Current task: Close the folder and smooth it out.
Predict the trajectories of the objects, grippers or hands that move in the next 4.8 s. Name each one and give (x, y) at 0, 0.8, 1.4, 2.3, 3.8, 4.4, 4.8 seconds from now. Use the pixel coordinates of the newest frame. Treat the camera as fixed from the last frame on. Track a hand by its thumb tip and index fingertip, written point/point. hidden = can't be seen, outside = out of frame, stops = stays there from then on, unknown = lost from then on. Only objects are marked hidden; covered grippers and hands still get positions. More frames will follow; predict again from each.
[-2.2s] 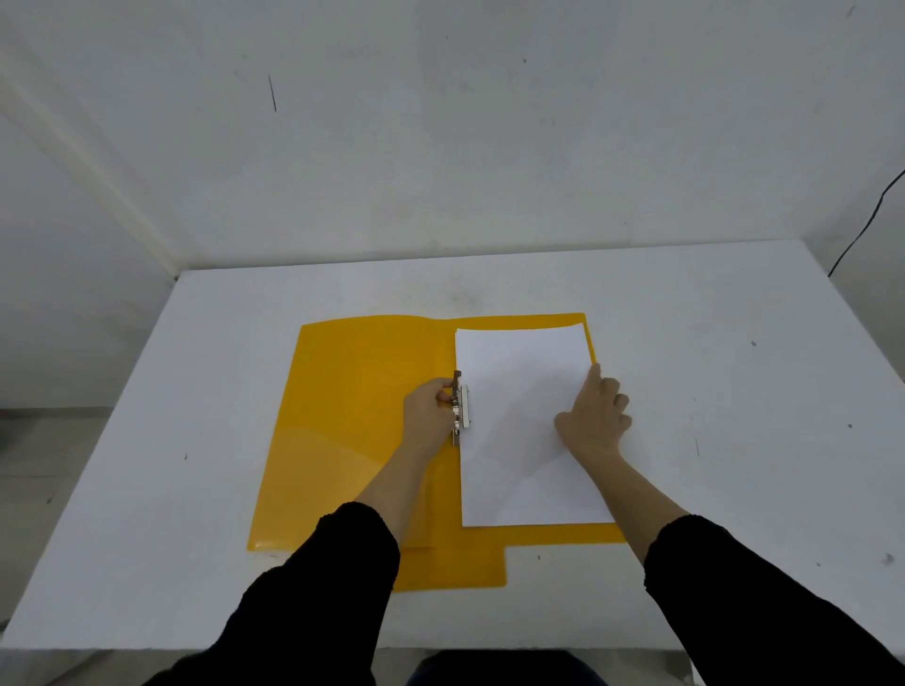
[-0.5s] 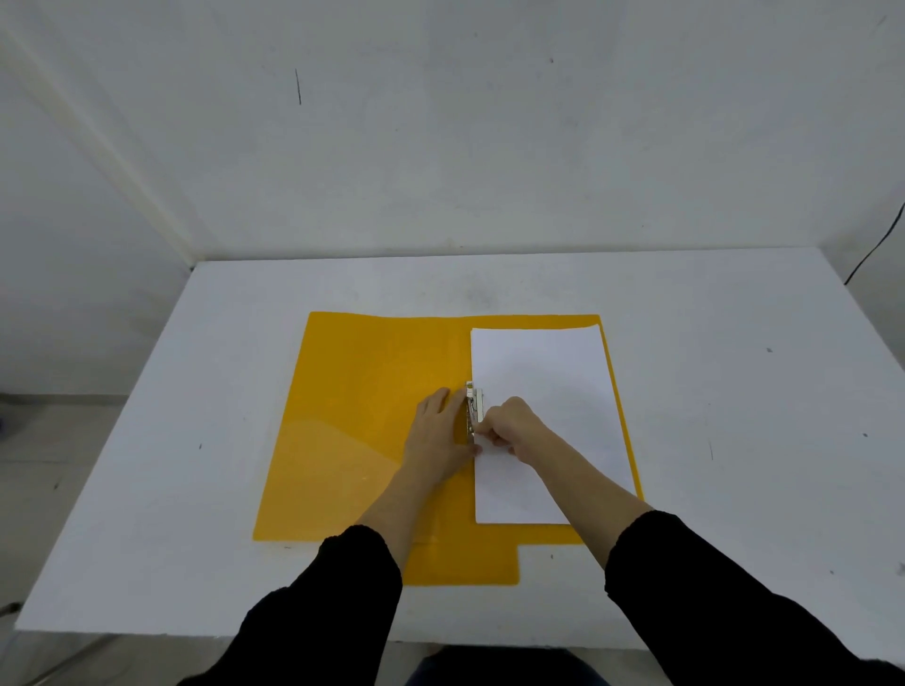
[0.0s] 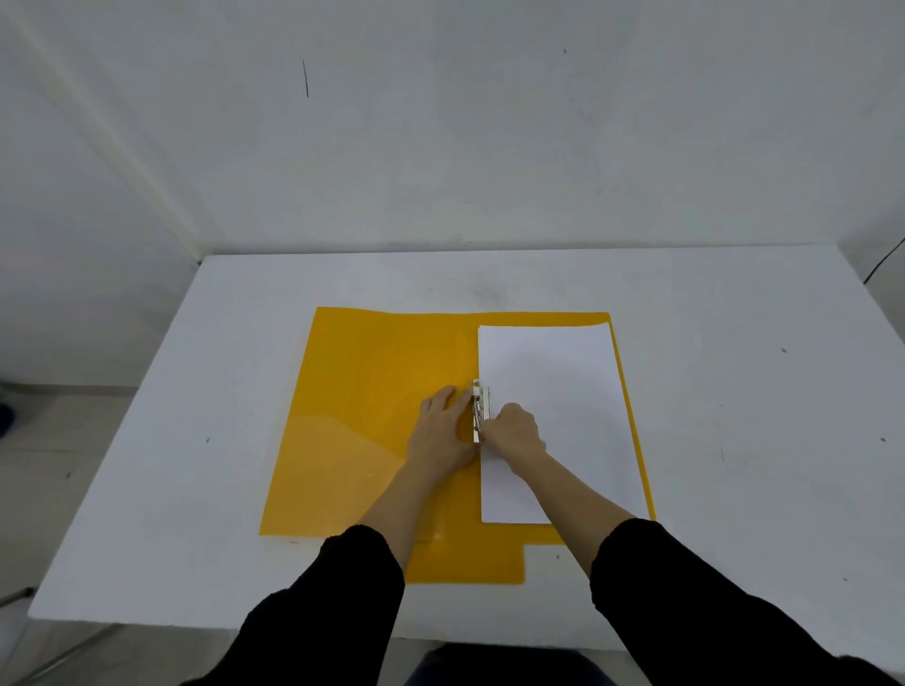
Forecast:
yellow folder with metal clip and papers: (461, 424) (461, 424) (461, 424) (461, 424) (465, 422) (467, 423) (545, 421)
left hand: (478, 441)/(467, 385) (461, 416)/(460, 416) (473, 412)/(453, 410) (472, 422)/(464, 427) (357, 415)/(293, 405) (342, 377)/(342, 373) (521, 379)/(530, 385)
right hand: (485, 428)/(492, 429) (476, 420)/(486, 428) (480, 422)/(493, 437) (484, 429)/(485, 435) (473, 418)/(491, 380) (529, 425)/(544, 384) (567, 426)/(587, 385)

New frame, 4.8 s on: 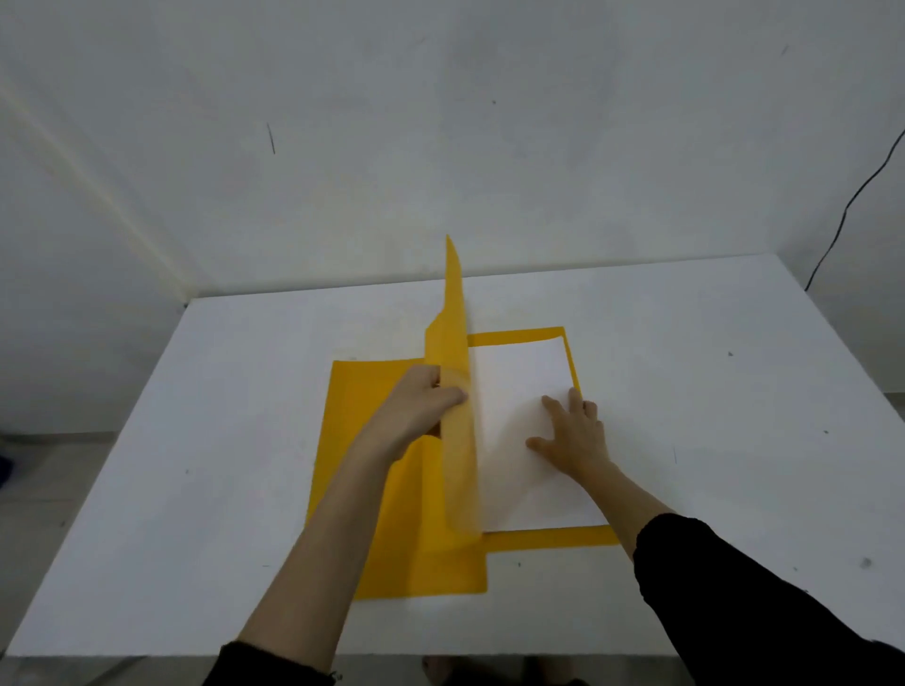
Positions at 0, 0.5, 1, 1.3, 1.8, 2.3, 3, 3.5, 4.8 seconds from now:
yellow folder with metal clip and papers: (488, 427) (509, 436) (518, 435) (516, 436) (478, 448) (404, 473) (404, 475) (397, 463) (308, 335)
left hand: (463, 390)/(473, 394) (573, 429)/(566, 438) (503, 436)/(486, 402) (451, 436)/(423, 415) (406, 444)/(382, 426) (326, 461)/(326, 446) (346, 472)/(337, 467) (345, 472)/(342, 440) (247, 349)/(234, 344)
right hand: (529, 437)/(548, 397) (574, 405)/(566, 391) (581, 421)/(579, 403) (580, 420)/(584, 406) (548, 428)/(549, 423) (479, 450)/(479, 446) (478, 452)/(477, 432) (450, 432)/(462, 431) (369, 329)/(364, 309)

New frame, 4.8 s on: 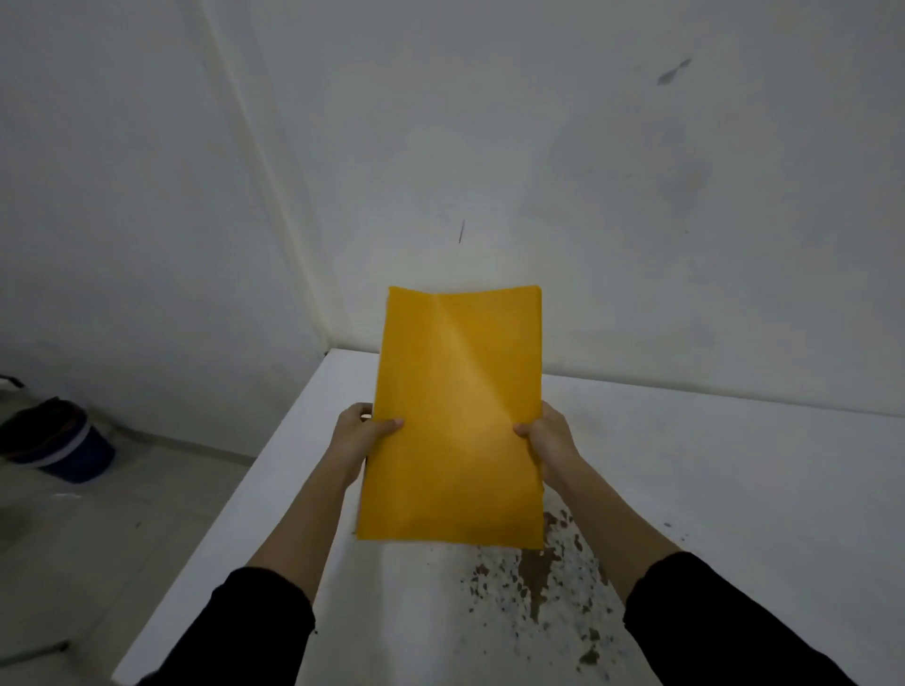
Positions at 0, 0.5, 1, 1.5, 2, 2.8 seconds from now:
yellow folder with metal clip and papers: (457, 414) (383, 418) (365, 420) (361, 424) (357, 428) (348, 428)
left hand: (402, 417)/(384, 407) (322, 419)/(331, 407) (303, 422)/(306, 416) (304, 421)/(303, 425) (300, 429)/(298, 425) (326, 441)/(320, 413)
right hand: (519, 421)/(513, 399) (436, 421)/(451, 412) (417, 424)/(427, 415) (406, 423)/(426, 410) (404, 429)/(422, 420) (407, 454)/(405, 447)

